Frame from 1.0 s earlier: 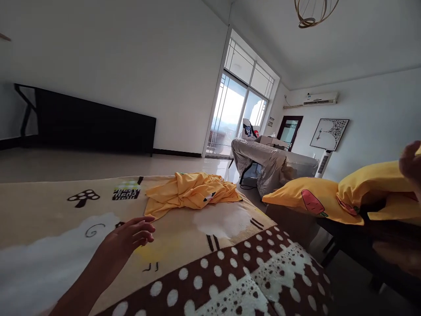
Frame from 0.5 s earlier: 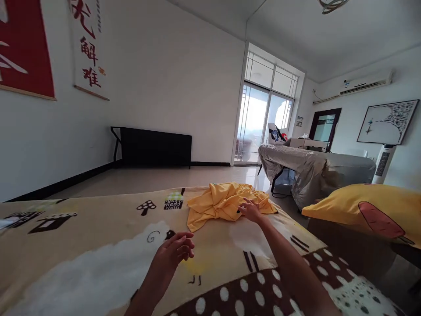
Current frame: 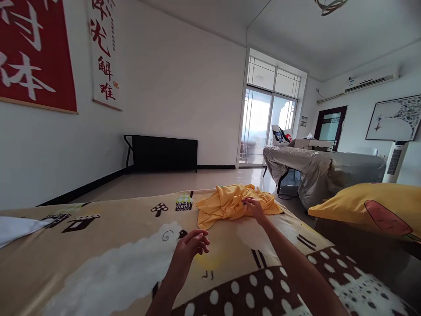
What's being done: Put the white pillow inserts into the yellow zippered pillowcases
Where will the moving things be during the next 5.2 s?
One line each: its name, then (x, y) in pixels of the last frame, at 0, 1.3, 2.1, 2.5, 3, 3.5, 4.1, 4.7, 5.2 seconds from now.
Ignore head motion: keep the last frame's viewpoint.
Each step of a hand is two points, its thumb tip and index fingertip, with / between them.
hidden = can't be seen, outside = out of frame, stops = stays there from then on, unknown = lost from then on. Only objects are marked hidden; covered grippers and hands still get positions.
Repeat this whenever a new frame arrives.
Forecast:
yellow zippered pillowcase with rabbit print: (227, 204) (235, 223) (231, 235) (228, 238) (227, 241) (229, 241) (236, 247) (233, 252) (236, 252)
left hand: (205, 234)/(207, 235) (220, 257)/(225, 250) unknown
right hand: (244, 199)/(240, 201) (244, 243)/(241, 228) (238, 246)/(237, 244) (239, 252)/(240, 247) (242, 257)/(235, 254) (235, 256)/(237, 260) (229, 279)/(230, 288) (232, 269)/(230, 270) (242, 256)/(236, 258)

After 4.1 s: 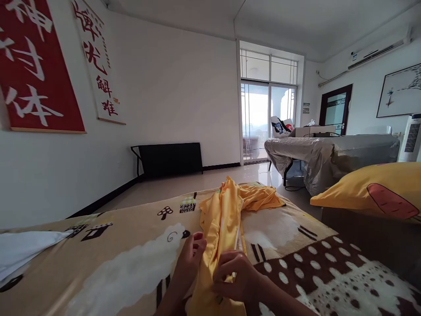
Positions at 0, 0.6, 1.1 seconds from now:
left hand: (208, 240)/(206, 242) (206, 247)/(203, 261) unknown
right hand: (215, 277)/(216, 285) (218, 267)/(218, 268) (230, 254)/(224, 256)

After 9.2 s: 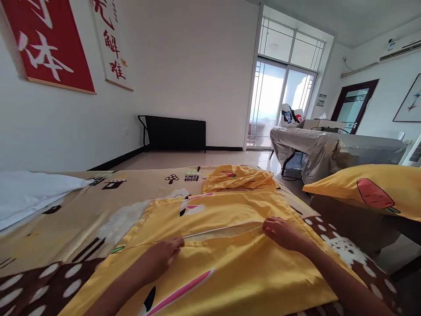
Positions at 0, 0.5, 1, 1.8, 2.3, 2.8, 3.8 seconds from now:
yellow zippered pillowcase with rabbit print: (220, 244) (220, 241) (218, 239) (217, 241) (218, 235) (218, 237) (219, 240)
right hand: (267, 230)/(264, 235) (254, 237)/(253, 236) (253, 228)/(254, 231) (260, 229)/(260, 229) (228, 282)/(219, 245) (252, 230)/(247, 230) (254, 229)/(252, 229)

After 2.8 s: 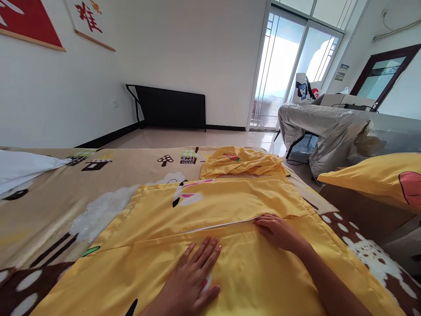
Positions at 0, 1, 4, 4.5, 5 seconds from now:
yellow zippered pillowcase with rabbit print: (217, 237) (218, 240) (218, 261) (218, 262) (215, 252)
left hand: (216, 288)/(222, 247) (176, 239)/(180, 233) outside (208, 291)/(215, 263) (98, 311)/(126, 279)
right hand: (259, 229)/(252, 227) (261, 227)/(259, 227) outside (228, 293)/(221, 257) (301, 238)/(297, 222)

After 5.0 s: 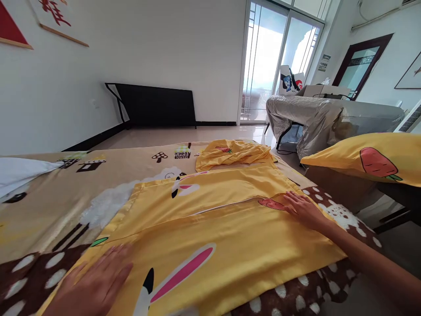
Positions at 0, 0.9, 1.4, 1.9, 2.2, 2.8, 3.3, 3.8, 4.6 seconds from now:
yellow zippered pillowcase with rabbit print: (214, 225) (214, 224) (214, 215) (218, 217) (217, 214) (217, 217) stops
right hand: (284, 207)/(281, 197) (265, 173)/(264, 166) (217, 182)/(214, 177) (269, 175)/(268, 169) (232, 184)/(229, 180) (271, 185)/(269, 179) (296, 186)/(297, 188) (297, 191)/(299, 193) (321, 215)/(325, 220)

